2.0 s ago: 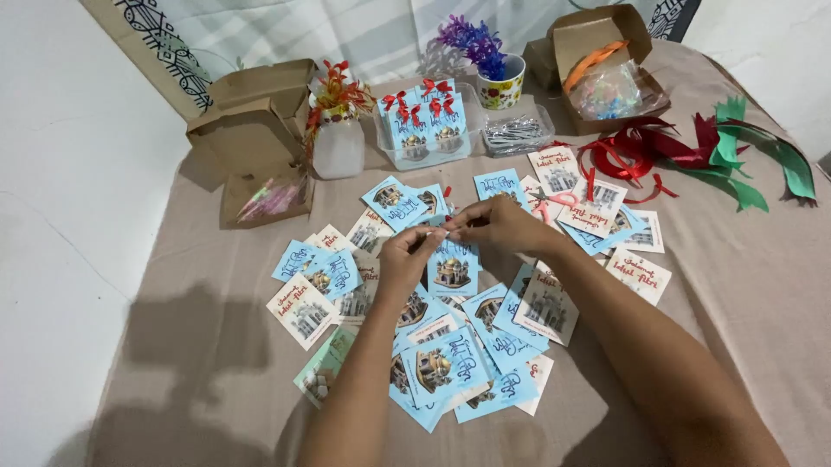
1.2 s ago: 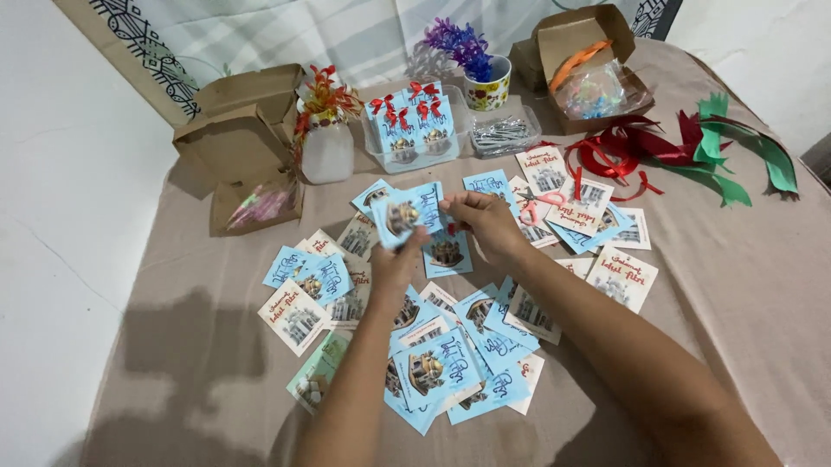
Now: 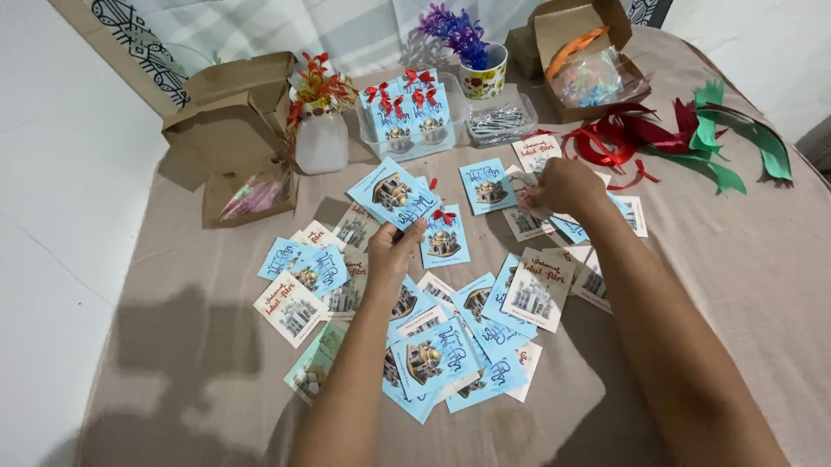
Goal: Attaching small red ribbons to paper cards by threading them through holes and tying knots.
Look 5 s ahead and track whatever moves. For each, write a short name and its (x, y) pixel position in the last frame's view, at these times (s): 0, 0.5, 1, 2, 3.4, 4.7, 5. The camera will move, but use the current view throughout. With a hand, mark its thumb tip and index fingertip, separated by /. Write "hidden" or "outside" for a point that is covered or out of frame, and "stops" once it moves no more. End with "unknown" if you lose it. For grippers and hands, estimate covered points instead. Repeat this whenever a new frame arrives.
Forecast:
blue greeting card with mosque picture: (396, 195) (394, 193) (392, 192) (395, 191) (392, 192) (401, 211) (400, 216)
small pink-handled scissors: (530, 193) (538, 167) (444, 241) (435, 236) (438, 235) (544, 196) (544, 196)
right hand: (532, 198)/(542, 187) (531, 180)/(534, 164) (451, 245)/(449, 230) (438, 242)/(434, 227) (445, 241)/(442, 226) (456, 211)/(457, 201) (436, 212)/(433, 213)

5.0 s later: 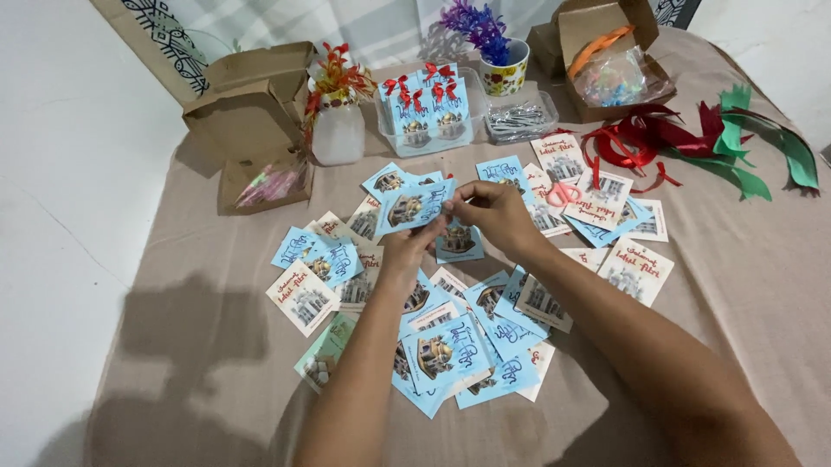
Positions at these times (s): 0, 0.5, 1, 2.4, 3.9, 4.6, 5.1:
blue greeting card with mosque picture: (414, 208) (429, 202) (427, 194) (449, 247) (421, 231) (436, 241) (439, 240)
left hand: (449, 208)/(445, 228) (439, 207)/(442, 237) (418, 198)/(426, 214) (426, 206)/(430, 215) (399, 199)/(403, 200) (421, 207)/(425, 210) (431, 212)/(428, 205)
right hand: (450, 206)/(448, 206) (465, 201)/(463, 212) (459, 197)/(457, 200) (453, 206)/(461, 219) (463, 206)/(458, 202) (452, 211)/(457, 198) (452, 215)/(447, 201)

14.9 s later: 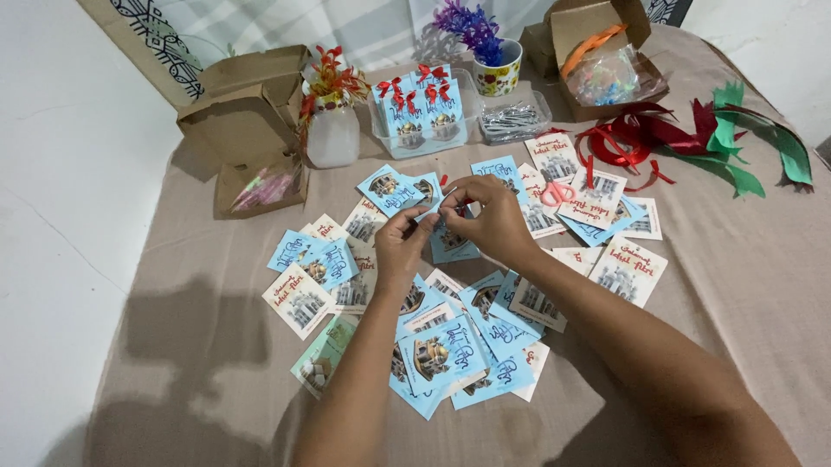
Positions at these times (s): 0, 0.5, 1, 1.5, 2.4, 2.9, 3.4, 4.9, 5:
left hand: (435, 215)/(431, 212) (436, 217)/(436, 212) (434, 216)/(431, 208) (430, 215)/(429, 207) (434, 215)/(430, 204) (434, 216)/(433, 207) (412, 208)/(427, 200) (418, 214)/(423, 211) (418, 213)/(423, 210)

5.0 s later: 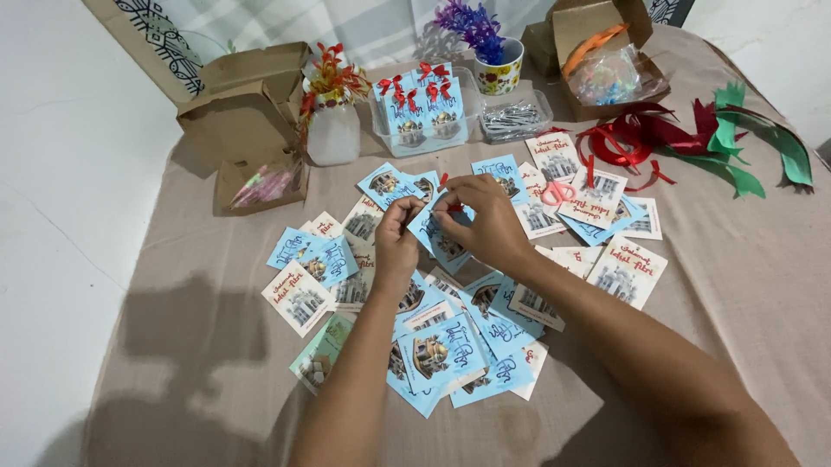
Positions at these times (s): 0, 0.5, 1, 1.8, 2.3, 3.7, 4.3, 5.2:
small red ribbon bow: (456, 208) (462, 198) (462, 200) (461, 200) (462, 201) (450, 209) (449, 217) (442, 226)
right hand: (439, 214)/(442, 209) (445, 205)/(449, 205) (442, 205)/(445, 200) (444, 206)/(444, 201) (446, 204)/(447, 203) (456, 192)/(447, 195) (448, 212)/(442, 202) (448, 219)/(441, 205)

